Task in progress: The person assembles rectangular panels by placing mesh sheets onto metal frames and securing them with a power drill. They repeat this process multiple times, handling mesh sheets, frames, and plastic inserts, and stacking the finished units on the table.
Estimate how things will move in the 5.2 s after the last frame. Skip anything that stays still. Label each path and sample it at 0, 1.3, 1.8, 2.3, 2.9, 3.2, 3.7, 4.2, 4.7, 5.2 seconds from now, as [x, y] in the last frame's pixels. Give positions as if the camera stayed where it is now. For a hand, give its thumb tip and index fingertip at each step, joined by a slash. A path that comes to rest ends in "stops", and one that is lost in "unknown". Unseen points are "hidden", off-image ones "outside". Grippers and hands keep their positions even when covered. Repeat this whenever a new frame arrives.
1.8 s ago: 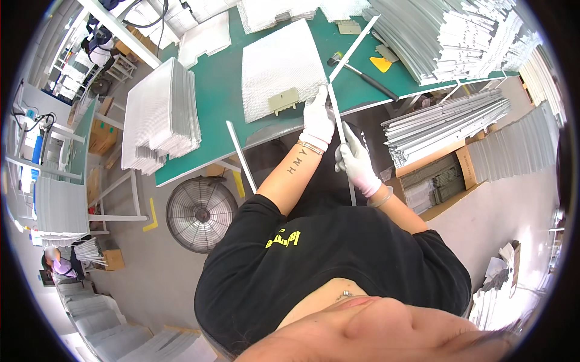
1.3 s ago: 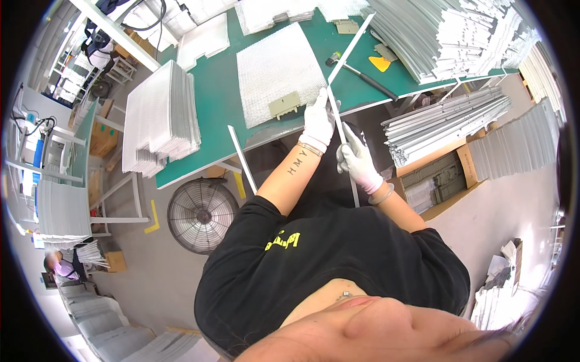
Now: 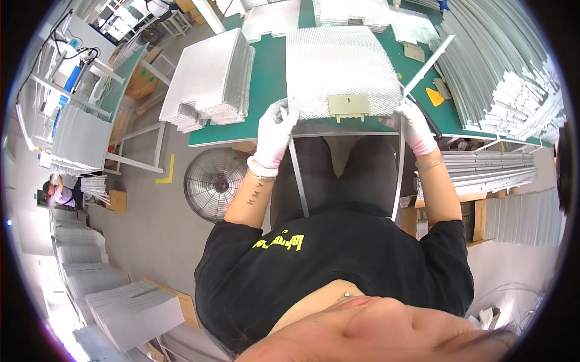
metal frame strip: [401, 149] [374, 79] [377, 77] [377, 82] [401, 77] [378, 80] [375, 64] [387, 117] [389, 123] [392, 133]
mesh panel with plastic insert: [341, 72] outside outside outside [330, 64] [324, 52] [320, 57] [339, 156] [339, 163] [336, 169]
left hand: [296, 112]/[291, 99] [263, 44]/[253, 42] [262, 51]/[245, 35] [272, 55]/[267, 44] [284, 99]/[280, 80] [274, 69]/[271, 60] [252, 56]/[255, 43] [294, 161]/[316, 138] [279, 130]/[295, 124] [355, 128]/[365, 123]
right hand: [397, 104]/[384, 93] [395, 36]/[400, 46] [390, 36]/[398, 47] [386, 43]/[392, 46] [377, 87]/[381, 67] [387, 56]/[387, 47] [395, 31]/[386, 24] [431, 191]/[422, 167] [427, 196]/[421, 171] [423, 200]/[418, 171]

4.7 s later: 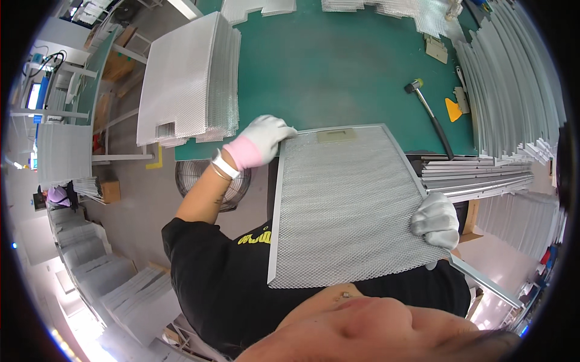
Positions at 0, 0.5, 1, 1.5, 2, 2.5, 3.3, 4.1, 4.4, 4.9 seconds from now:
metal frame strip: [407, 163] [407, 169] [429, 144] [418, 142] [406, 162] [411, 148] [427, 112] [339, 64] [302, 55] [301, 41]
mesh panel with plastic insert: [346, 204] [341, 204] [363, 162] [355, 174] [345, 201] [346, 181] [347, 89] [339, 108] [328, 103] [324, 95]
left hand: [276, 141]/[294, 133] [364, 143]/[374, 132] [242, 207]/[268, 170] [262, 220]/[284, 200] [289, 149]/[304, 133] [279, 186]/[281, 170] [250, 56]/[246, 58] [273, 74]/[267, 62] [263, 67]/[204, 50] [262, 57]/[231, 49]
right hand: [426, 263]/[428, 236] [421, 264]/[425, 239] [458, 168]/[450, 153] [459, 185]/[448, 163] [419, 254]/[421, 226] [445, 211]/[437, 187] [463, 73]/[452, 27] [415, 92]/[382, 62] [382, 79]/[333, 46] [380, 63]/[328, 33]

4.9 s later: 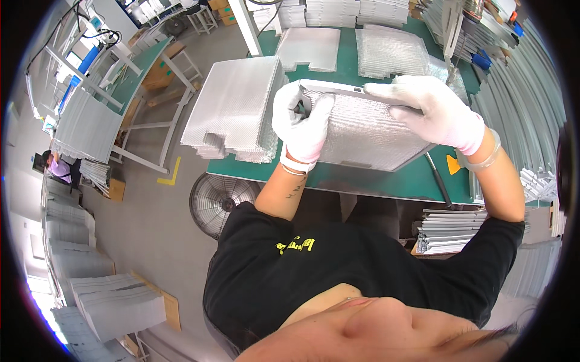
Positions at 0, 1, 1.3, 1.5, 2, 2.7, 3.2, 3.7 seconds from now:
metal frame strip: [353, 91] [356, 88] [338, 86] [330, 85] [331, 91] [336, 93] [416, 83] [364, 100]
mesh panel with plastic insert: [362, 129] [361, 128] [362, 132] [361, 133] [363, 134] [364, 140] [390, 108] [356, 117]
black-handled mallet: [436, 176] [436, 176] [436, 176] [436, 176] [436, 176] [436, 176] [431, 168] [452, 188]
left hand: [323, 98]/[305, 86] [315, 89]/[305, 75] [319, 90]/[308, 76] [320, 91]/[309, 74] [309, 95]/[302, 78] [314, 94]/[307, 79] [387, 72]/[411, 59] [419, 133]/[420, 126]
right hand: [399, 111]/[372, 89] [390, 102]/[376, 87] [346, 95]/[344, 82] [344, 93]/[346, 83] [341, 103]/[336, 87] [342, 103]/[334, 83] [435, 179]/[442, 168] [447, 197]/[435, 192]

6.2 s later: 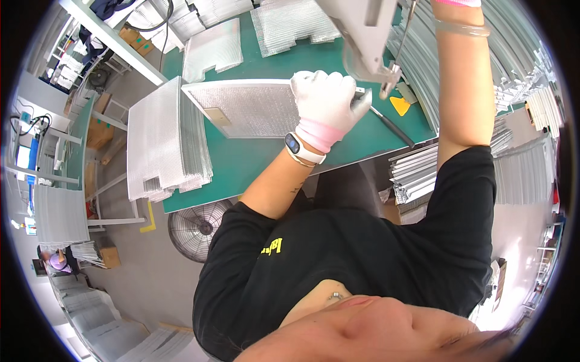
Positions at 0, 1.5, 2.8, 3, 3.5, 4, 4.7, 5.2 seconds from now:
metal frame strip: [272, 83] [268, 78] [272, 83] [251, 85] hidden hidden [300, 123] [342, 183]
mesh panel with plastic insert: [267, 109] [262, 106] [266, 108] [260, 111] [250, 122] [248, 126] [273, 156] [353, 202]
power drill with screw feeder: [390, 14] [394, 29] [362, 19] [338, 23] [314, 48] [304, 62] [352, 38] [360, 55]
left hand: [362, 93]/[347, 100] [355, 104]/[351, 84] [360, 94]/[362, 84] [358, 98]/[360, 83] [357, 102]/[358, 97] [357, 108]/[353, 102] [285, 224]/[284, 221] [330, 182]/[321, 176]

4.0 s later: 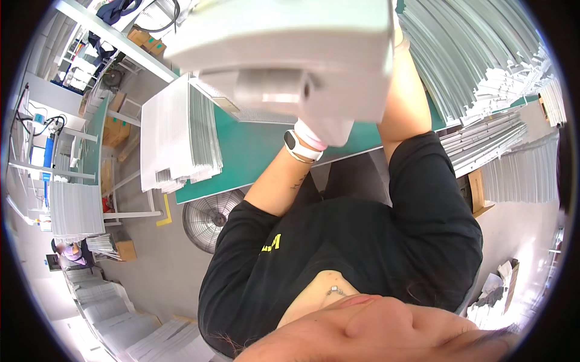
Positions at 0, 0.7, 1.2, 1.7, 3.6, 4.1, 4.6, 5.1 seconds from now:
metal frame strip: hidden [311, 113] [347, 172] [353, 182] [342, 158] hidden hidden hidden
mesh panel with plastic insert: [254, 114] [284, 146] [359, 192] [362, 198] [354, 188] hidden hidden hidden
power drill with screw feeder: [304, 50] [353, 18] [366, 34] [366, 60] outside stops
notched mesh sheet: [166, 132] [166, 132] [166, 132] [166, 132] [166, 132] [171, 119] [167, 122] [125, 159]
left hand: [363, 96]/[358, 90] [295, 214]/[294, 210] [336, 170]/[327, 164] [344, 185]/[341, 168] [336, 168]/[331, 143] [197, 158]/[175, 152] [182, 153]/[165, 152] [123, 196]/[116, 177]
right hand: outside outside outside outside [379, 169]/[355, 131] unknown

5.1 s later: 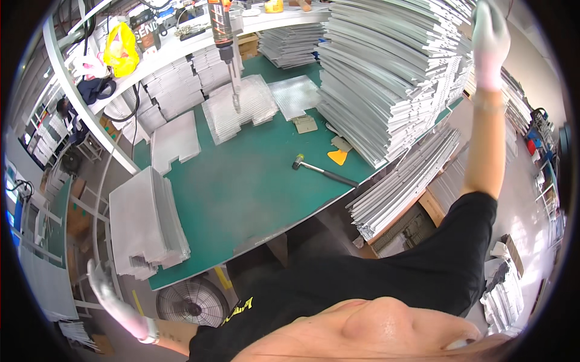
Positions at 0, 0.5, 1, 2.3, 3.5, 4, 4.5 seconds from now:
notched mesh sheet: [101, 244] [235, 211] [237, 204] [230, 206] [235, 202] [228, 197] [228, 197]
notched mesh sheet: [175, 140] [175, 140] [168, 143] [168, 144] [155, 128] [206, 186] [221, 199]
left hand: [105, 277]/[95, 260] [275, 244]/[263, 237] [242, 224]/[224, 206] [243, 223]/[225, 207] [242, 222]/[225, 206] [206, 238]/[202, 229] [226, 242]/[210, 235]
right hand: [480, 5]/[472, 1] [273, 211]/[264, 192] [193, 158]/[196, 149] [188, 152]/[200, 141] [175, 122]/[170, 111] [273, 195]/[269, 176] [277, 211]/[274, 189]

